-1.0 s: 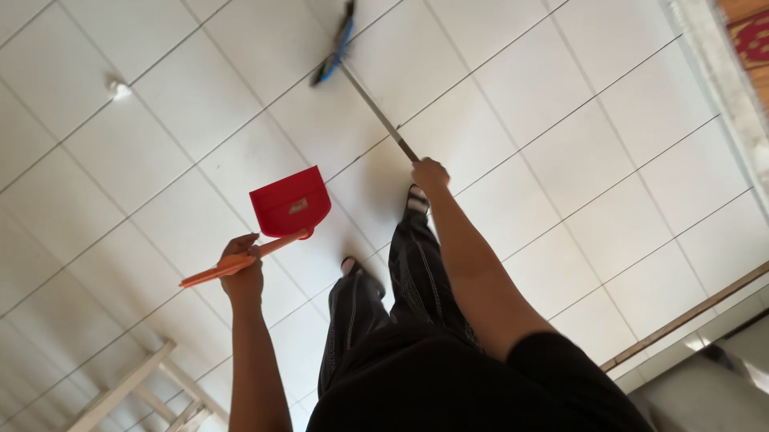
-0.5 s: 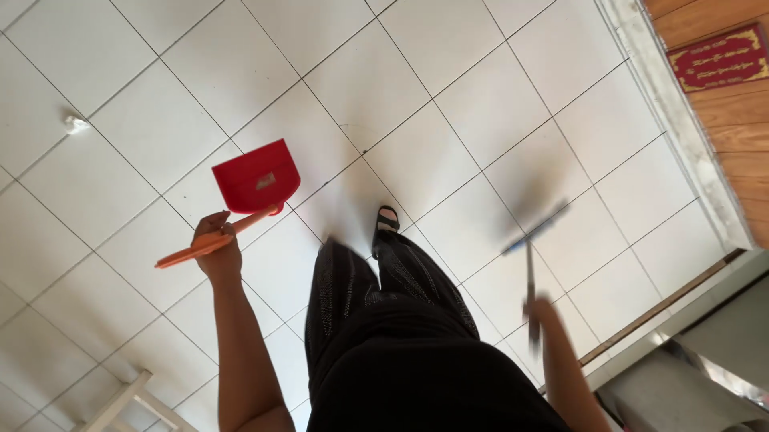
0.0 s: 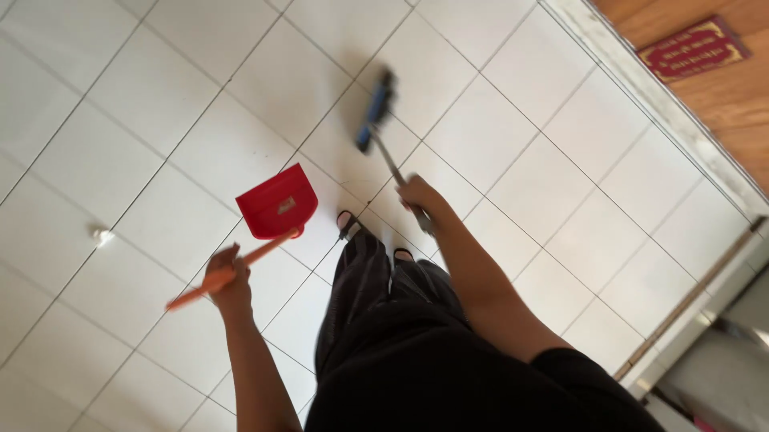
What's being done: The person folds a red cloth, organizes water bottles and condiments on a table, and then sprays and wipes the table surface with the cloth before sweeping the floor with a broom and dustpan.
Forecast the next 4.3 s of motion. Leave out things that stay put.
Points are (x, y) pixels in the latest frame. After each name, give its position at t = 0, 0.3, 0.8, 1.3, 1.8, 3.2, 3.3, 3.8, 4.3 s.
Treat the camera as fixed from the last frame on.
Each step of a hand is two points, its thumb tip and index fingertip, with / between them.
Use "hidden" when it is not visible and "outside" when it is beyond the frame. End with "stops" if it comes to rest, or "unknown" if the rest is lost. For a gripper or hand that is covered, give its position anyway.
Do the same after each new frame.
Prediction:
red dustpan with orange handle: (278, 208) (291, 148) (313, 81) (339, 46) (338, 21) (320, 29) (318, 22) (314, 29) (314, 41)
blue broom with metal handle: (388, 160) (475, 173) (492, 132) outside outside (424, 21) (386, 38) (368, 37) (474, 23)
left hand: (239, 258)/(236, 246) (228, 196)/(229, 190) (246, 132)/(245, 124) (298, 75)/(301, 75) (319, 61)/(321, 57) (303, 27)/(303, 28) (305, 23)/(304, 26) (302, 32)/(302, 33) (296, 57)/(298, 52)
right hand: (399, 184)/(403, 186) (511, 261)/(505, 259) (468, 174)/(473, 172) (539, 41)/(540, 46) (487, 33)/(482, 36) (435, 85)/(442, 72) (424, 105)/(428, 90) (407, 94)/(408, 85) (499, 82)/(501, 78)

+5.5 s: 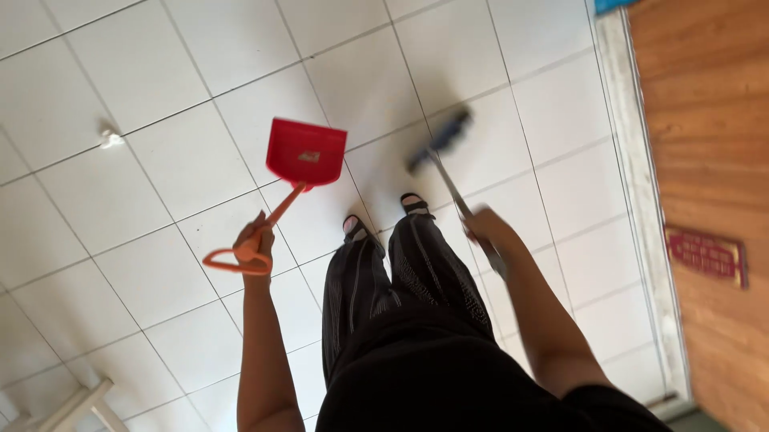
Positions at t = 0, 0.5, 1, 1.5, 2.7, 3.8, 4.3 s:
red dustpan with orange handle: (304, 158) (272, 186) (253, 228) (241, 271) (241, 241) (135, 370) (140, 429)
blue broom with metal handle: (451, 186) (519, 157) (401, 64) (387, 301) (517, 272) (323, 326) (271, 157)
left hand: (269, 230)/(268, 222) (245, 262)/(240, 254) (262, 363)/(250, 354) (279, 410)/(272, 405) (225, 331)/(219, 319) outside outside
right hand: (463, 220)/(467, 230) (552, 220)/(554, 228) (433, 113)/(437, 117) (452, 279)/(453, 280) (520, 270)/(524, 282) (361, 302)/(366, 298) (337, 189)/(342, 180)

